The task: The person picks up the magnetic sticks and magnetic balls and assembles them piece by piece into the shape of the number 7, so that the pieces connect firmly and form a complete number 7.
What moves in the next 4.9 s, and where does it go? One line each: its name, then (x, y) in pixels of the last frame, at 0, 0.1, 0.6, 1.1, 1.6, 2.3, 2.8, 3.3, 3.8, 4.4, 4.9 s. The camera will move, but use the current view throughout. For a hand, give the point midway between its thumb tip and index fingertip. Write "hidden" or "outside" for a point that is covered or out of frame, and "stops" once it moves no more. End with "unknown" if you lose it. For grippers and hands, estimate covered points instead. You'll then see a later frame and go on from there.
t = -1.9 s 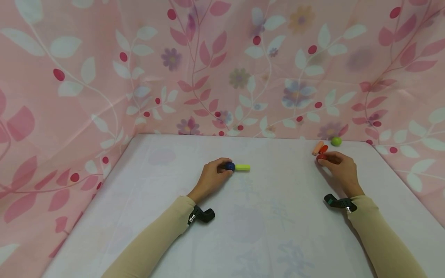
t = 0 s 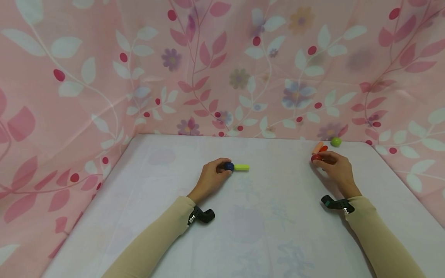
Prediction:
red magnetic ball: (315, 158) (315, 158) (308, 157) (300, 156) (293, 156) (281, 156) (275, 157) (270, 159) (263, 162) (258, 164) (255, 165)
right hand: (315, 157) (315, 157) (309, 156) (300, 155) (293, 154) (281, 155) (275, 157) (269, 159) (263, 162) (257, 165) (255, 166)

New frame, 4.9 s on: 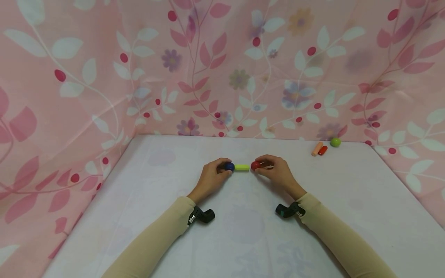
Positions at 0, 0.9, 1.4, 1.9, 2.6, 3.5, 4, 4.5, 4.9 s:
right hand: (255, 167) (253, 168) (252, 167) (253, 167) (254, 167) (254, 167) (254, 166) (260, 163) (268, 158)

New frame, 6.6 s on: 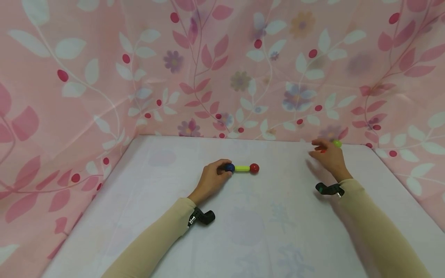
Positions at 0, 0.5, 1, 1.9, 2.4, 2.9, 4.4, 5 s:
long peach magnetic stick: (319, 150) (319, 150) (318, 150) (317, 151) (316, 149) (314, 148) (303, 155) (295, 158)
right hand: (310, 148) (316, 147) (316, 151) (316, 151) (316, 149) (314, 147) (302, 153) (294, 157)

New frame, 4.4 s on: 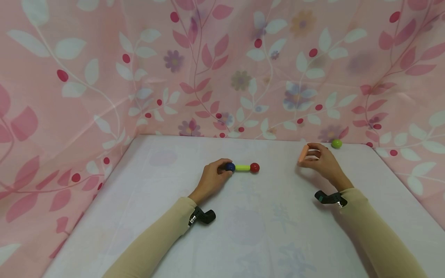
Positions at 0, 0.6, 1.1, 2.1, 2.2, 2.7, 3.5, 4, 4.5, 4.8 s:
long peach magnetic stick: (303, 154) (296, 157) (289, 162) (278, 169) (277, 171) (272, 174) (263, 179) (258, 182) (255, 183) (255, 184)
right hand: (302, 153) (295, 156) (288, 161) (277, 170) (276, 171) (272, 174) (262, 180) (257, 181) stops

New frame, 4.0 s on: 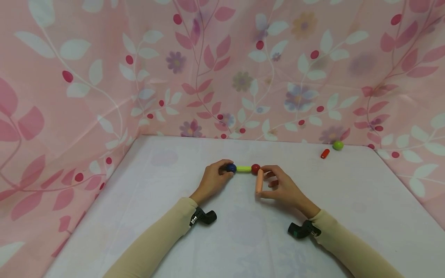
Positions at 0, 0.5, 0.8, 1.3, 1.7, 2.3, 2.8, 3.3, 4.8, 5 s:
left hand: (232, 169) (232, 169) (232, 169) (232, 169) (232, 169) (232, 169) (232, 169) (232, 169) (250, 182) (251, 183)
right hand: (258, 182) (255, 183) (255, 184) (254, 183) (254, 184) (252, 189) stops

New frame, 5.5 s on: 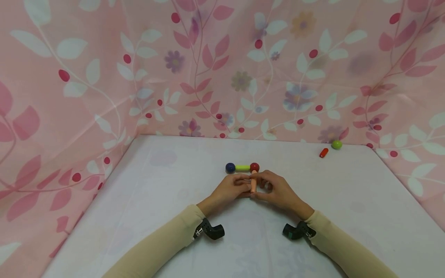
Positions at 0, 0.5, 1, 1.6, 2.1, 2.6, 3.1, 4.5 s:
right hand: (250, 188) (251, 186) (251, 186) (252, 186) (257, 179) (267, 173) (283, 164) (311, 153)

